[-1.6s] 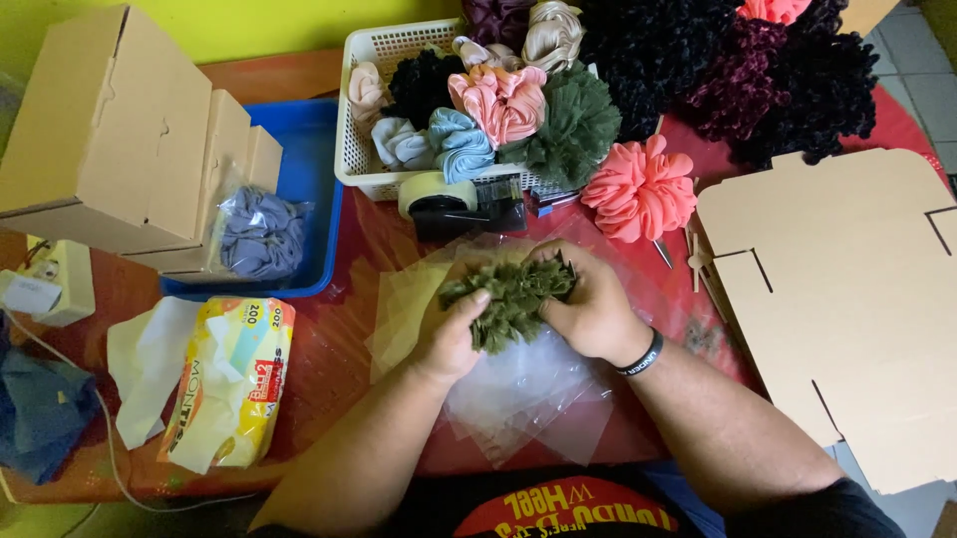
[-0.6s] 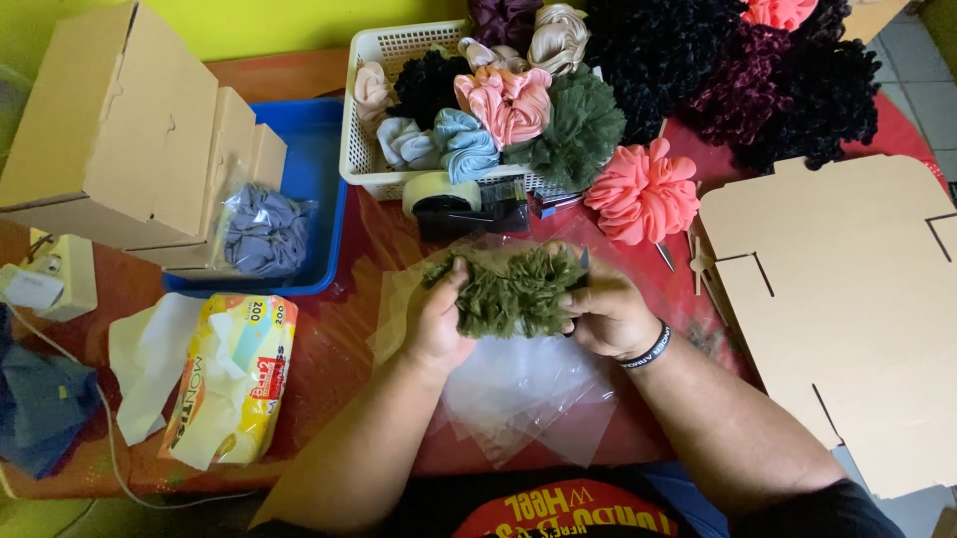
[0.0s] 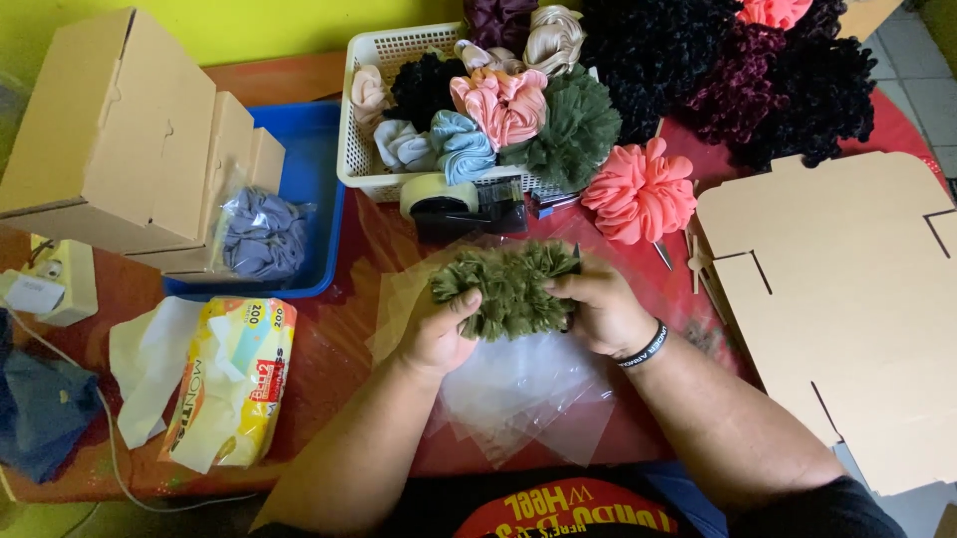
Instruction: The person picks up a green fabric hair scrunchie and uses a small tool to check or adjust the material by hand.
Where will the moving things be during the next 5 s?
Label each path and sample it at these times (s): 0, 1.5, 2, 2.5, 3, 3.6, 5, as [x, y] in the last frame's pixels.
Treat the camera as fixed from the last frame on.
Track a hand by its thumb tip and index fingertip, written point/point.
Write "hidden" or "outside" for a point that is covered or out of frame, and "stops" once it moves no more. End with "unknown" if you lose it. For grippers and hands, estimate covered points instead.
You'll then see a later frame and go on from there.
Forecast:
olive green ruffled scrunchie: [505, 291] [515, 269] [489, 281] [494, 281] [499, 285] [503, 280] [504, 278]
small black thread snips: [576, 260] hidden [565, 268] [567, 269] [552, 280] [568, 272] [569, 273]
left hand: [488, 280]/[499, 256] [503, 289]/[481, 248] [498, 286]/[496, 252] [493, 281]/[495, 249] [526, 295]/[505, 260] [505, 282]/[502, 260] [506, 289]/[505, 266]
right hand: [557, 289]/[545, 269] [523, 274]/[527, 243] [544, 269]/[530, 244] [533, 274]/[532, 255] [511, 302]/[519, 250] [529, 272]/[536, 250] [539, 263]/[539, 272]

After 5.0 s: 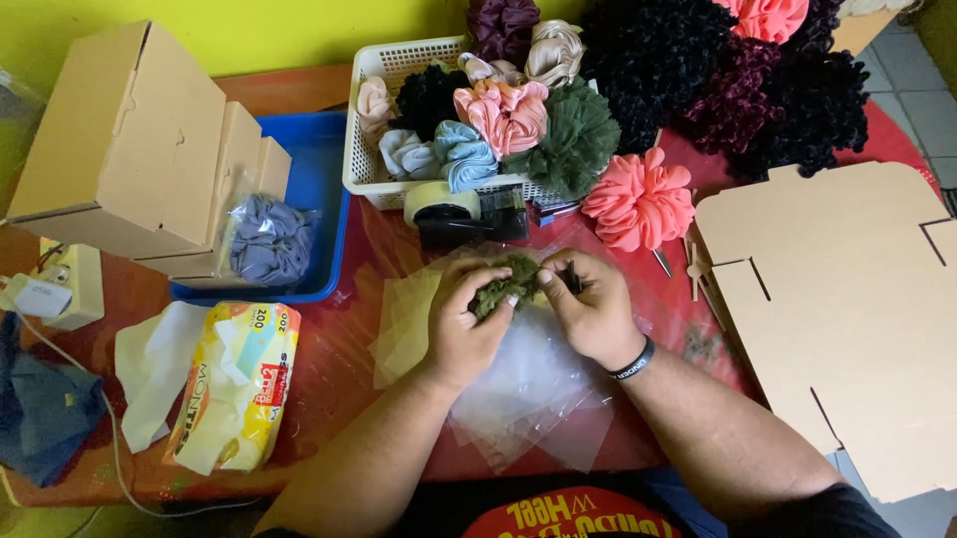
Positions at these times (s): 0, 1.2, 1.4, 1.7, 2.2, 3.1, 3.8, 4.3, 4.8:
small black thread snips: [570, 279] [568, 255] [567, 260] [577, 279] [577, 283] [568, 282] [571, 276] [569, 278] [578, 266]
left hand: [508, 295]/[506, 272] [496, 287]/[484, 262] [487, 280]/[489, 259] [486, 282]/[493, 258] [486, 282]/[497, 262] [511, 302]/[480, 246] [497, 291]/[505, 276] [476, 281]/[499, 266] [529, 313]/[514, 258]
right hand: [540, 270]/[540, 278] [561, 273]/[555, 226] [554, 267]/[544, 235] [539, 277]/[543, 280] [541, 279]/[541, 269] [532, 277]/[539, 267] [548, 261]/[543, 269] [552, 259]/[545, 269] [557, 253]/[554, 265]

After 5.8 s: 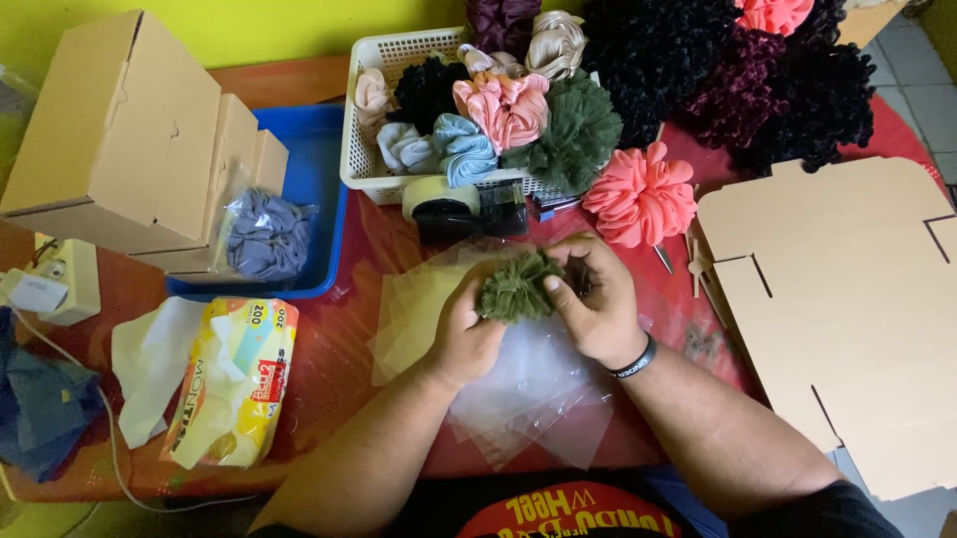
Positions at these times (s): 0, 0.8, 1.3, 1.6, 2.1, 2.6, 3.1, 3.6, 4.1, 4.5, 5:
olive green ruffled scrunchie: [517, 287] [513, 285] [505, 282] [509, 286] [509, 283] [503, 279] [509, 277] [514, 287] [512, 312] stops
small black thread snips: [577, 278] [570, 285] [559, 297] [562, 294] [559, 290] [563, 280] [572, 270] [562, 280] [552, 291] [568, 259] [546, 282]
left hand: [524, 289]/[523, 263] [506, 284]/[515, 262] [495, 282]/[508, 260] [501, 282]/[506, 253] [519, 298]/[504, 260] [516, 296]/[499, 259] [512, 300]/[482, 245] [512, 288]/[509, 261] [502, 285]/[504, 273] [493, 275]/[505, 272] [511, 290]/[500, 275]
right hand: [545, 276]/[550, 252] [540, 290]/[538, 258] [518, 295]/[524, 285] [531, 292]/[541, 287] [527, 296]/[527, 268] [533, 279]/[534, 258] [550, 261]/[543, 264] [547, 274]/[550, 244] [518, 295]/[526, 283] [558, 268]/[544, 234] [505, 316]/[512, 264]

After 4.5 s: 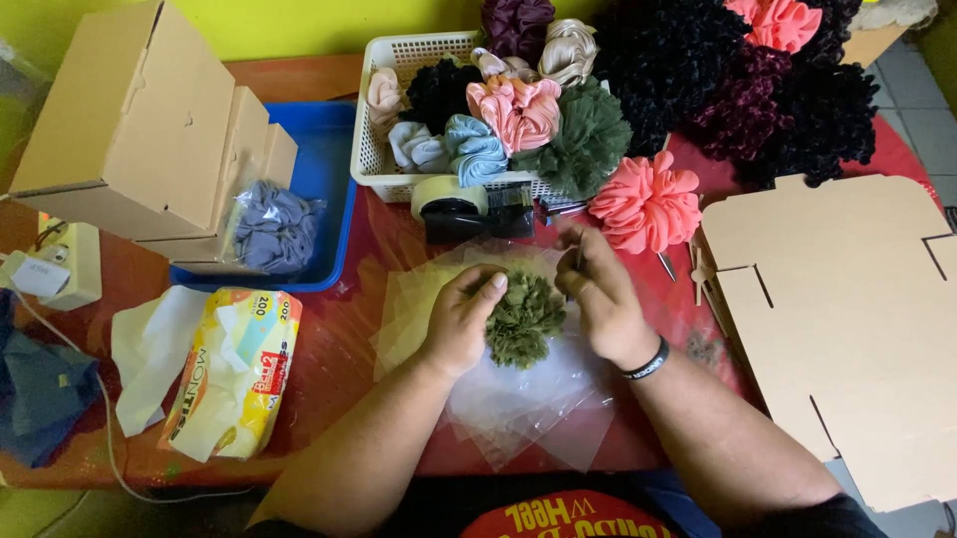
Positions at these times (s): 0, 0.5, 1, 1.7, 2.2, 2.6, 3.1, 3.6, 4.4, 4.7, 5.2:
olive green ruffled scrunchie: [523, 318] [517, 315] [525, 315] [512, 297] [511, 295] [514, 299] [511, 307] [518, 313] [514, 310] [506, 297] [509, 298]
small black thread snips: [576, 262] [552, 284] [566, 279] [567, 255] [573, 277] [568, 279] [572, 280] [588, 291] [589, 266] [576, 255] [566, 270]
left hand: [500, 276]/[511, 273] [518, 290]/[507, 275] [519, 298]/[535, 260] [522, 300]/[496, 266] [517, 302]/[497, 265] [511, 300]/[503, 264] [496, 285]/[511, 268] [509, 296]/[518, 270] [507, 288]/[516, 266] [495, 273]/[505, 258] [497, 284]/[501, 265]
right hand: [566, 270]/[553, 236] [510, 317]/[519, 265] [528, 295]/[531, 273] [567, 256]/[558, 218] [552, 281]/[546, 256] [546, 284]/[544, 262] [553, 287]/[553, 259] [544, 288]/[549, 275] [593, 266]/[574, 228] [572, 258]/[568, 216] [546, 273]/[544, 239]

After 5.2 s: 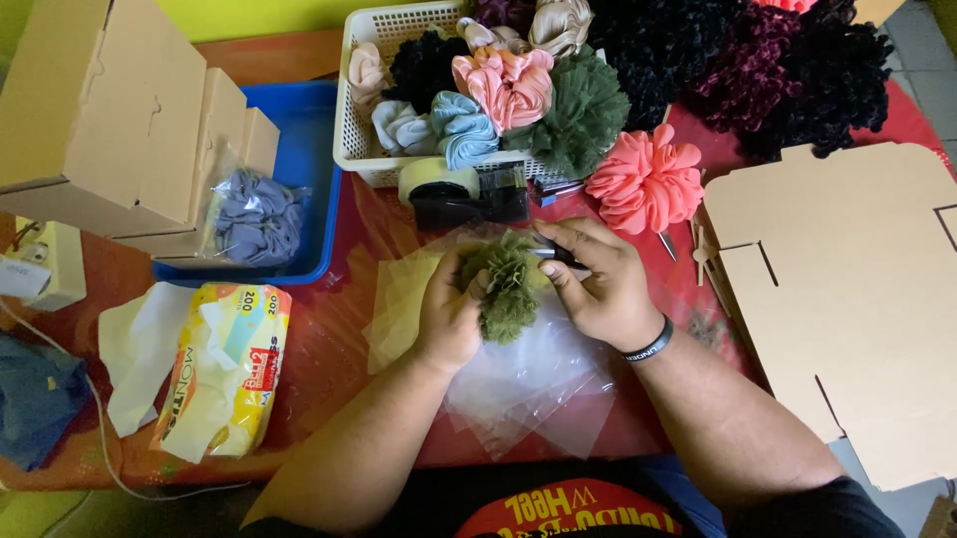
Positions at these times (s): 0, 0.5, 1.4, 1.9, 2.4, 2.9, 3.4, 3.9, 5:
small black thread snips: [561, 256] [557, 256] [581, 242] [588, 229] [567, 257] [559, 260] [568, 258] [567, 256] [578, 253]
right hand: [540, 259]/[537, 223] [539, 258]/[538, 232] [563, 242]/[564, 219] [597, 233]/[582, 210] [548, 259]/[547, 234] [538, 261]/[537, 238] [546, 253]/[545, 237] [550, 258]/[551, 234] [564, 248]/[564, 229]

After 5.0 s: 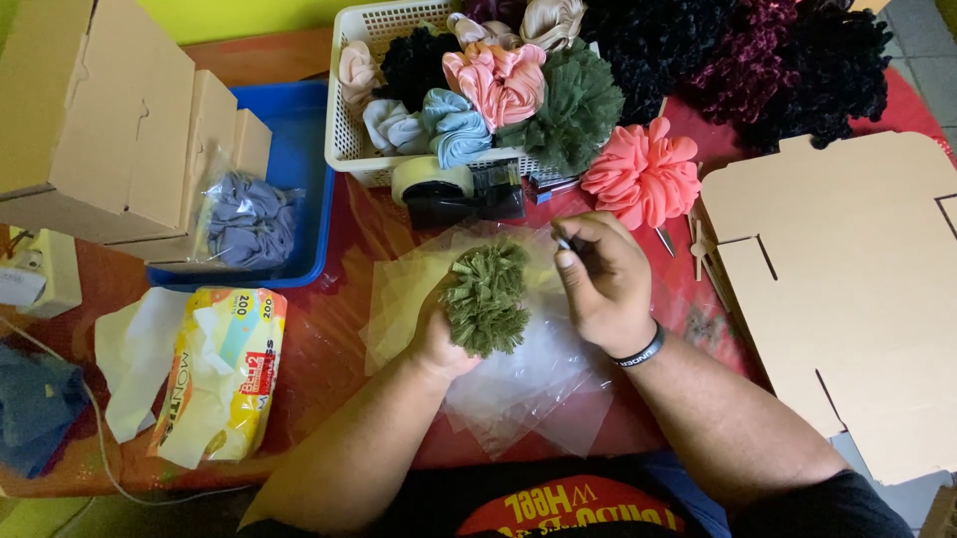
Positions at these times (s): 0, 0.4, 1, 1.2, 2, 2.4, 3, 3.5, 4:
olive green ruffled scrunchie: [487, 296] [484, 286] [490, 282] [487, 279] [478, 272] [479, 271] [480, 271] [478, 269] [487, 276]
small black thread snips: [573, 251] [564, 267] [549, 276] [553, 275] [552, 277] [554, 277] [567, 280] [576, 258] [559, 274]
left hand: [481, 264]/[505, 243] [461, 267]/[482, 241] [475, 267]/[486, 242] [478, 276]/[476, 247] [465, 274]/[450, 259] [468, 274]/[454, 262] [468, 276]/[455, 264] [468, 274]/[453, 259] [491, 278]/[462, 254]
right hand: [558, 247]/[558, 227] [543, 270]/[541, 244] [527, 283]/[528, 256] [531, 280]/[529, 256] [527, 278]/[528, 261] [528, 274]/[527, 259] [535, 267]/[532, 260] [569, 262]/[565, 242] [536, 282]/[538, 256]

